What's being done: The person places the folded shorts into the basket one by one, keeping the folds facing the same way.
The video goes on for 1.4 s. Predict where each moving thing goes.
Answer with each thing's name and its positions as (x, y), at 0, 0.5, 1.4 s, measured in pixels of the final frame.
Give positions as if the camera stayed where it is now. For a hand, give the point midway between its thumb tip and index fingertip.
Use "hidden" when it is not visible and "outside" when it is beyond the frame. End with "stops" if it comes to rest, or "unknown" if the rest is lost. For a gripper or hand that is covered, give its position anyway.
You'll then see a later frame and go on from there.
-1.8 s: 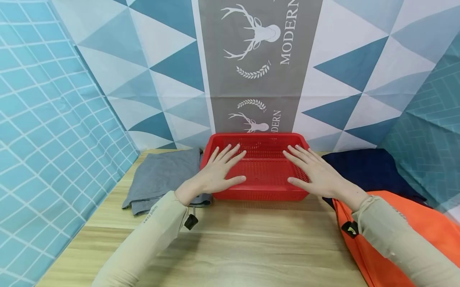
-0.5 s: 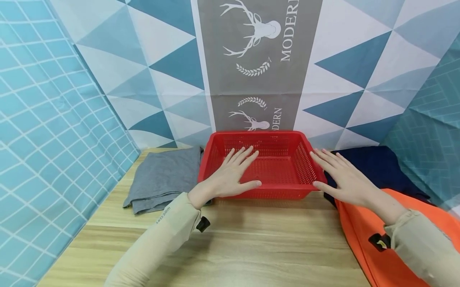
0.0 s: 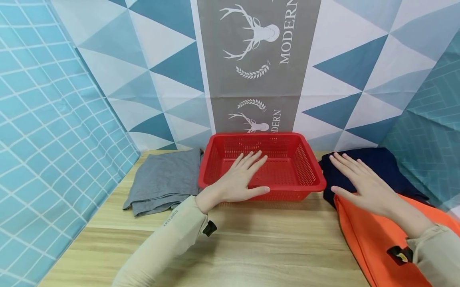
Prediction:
right hand: (331, 174) (345, 179) (366, 185)

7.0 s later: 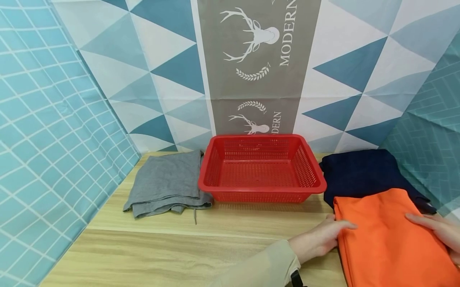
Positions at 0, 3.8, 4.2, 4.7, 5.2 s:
orange folded shorts: (393, 239) (325, 171) (316, 167) (309, 166) (300, 166)
left hand: (345, 224) (302, 144) (293, 141) (287, 140) (279, 139)

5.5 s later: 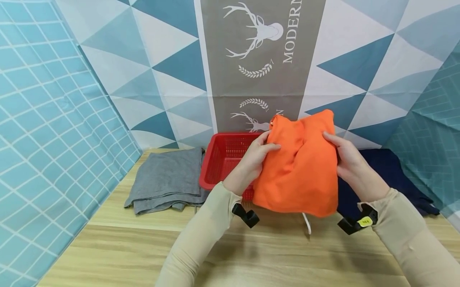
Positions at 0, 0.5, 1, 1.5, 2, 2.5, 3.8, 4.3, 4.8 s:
orange folded shorts: (299, 163) (295, 157) (289, 150) (281, 145) (273, 139) (268, 143) (266, 154) (265, 158) (265, 161)
left hand: (277, 136) (272, 131) (265, 125) (257, 119) (252, 113) (246, 122) (238, 142) (234, 144) (231, 146)
right hand: (320, 129) (314, 122) (304, 115) (297, 110) (288, 104) (281, 114) (282, 136) (287, 140) (293, 145)

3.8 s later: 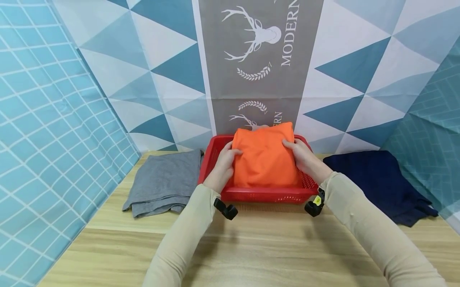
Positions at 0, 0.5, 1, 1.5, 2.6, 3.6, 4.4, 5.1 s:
orange folded shorts: (264, 156) (263, 160) (264, 163) (262, 168) stops
left hand: (237, 144) (233, 146) (229, 148) (227, 152) (225, 152) (249, 152) (265, 158) (280, 161)
right hand: (281, 138) (285, 142) (292, 147) (294, 151) (289, 153) (300, 149) (318, 144) (327, 150)

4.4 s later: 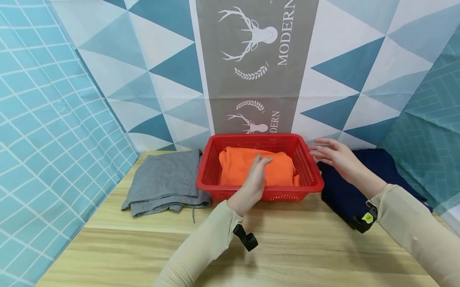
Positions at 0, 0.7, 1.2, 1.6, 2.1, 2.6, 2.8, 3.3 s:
left hand: (262, 156) (277, 160) (297, 172) (312, 191) (320, 205) (321, 207) (322, 207) (317, 205)
right hand: (314, 142) (323, 148) (334, 153) (343, 156) (354, 158) (365, 160) (369, 160) (380, 163)

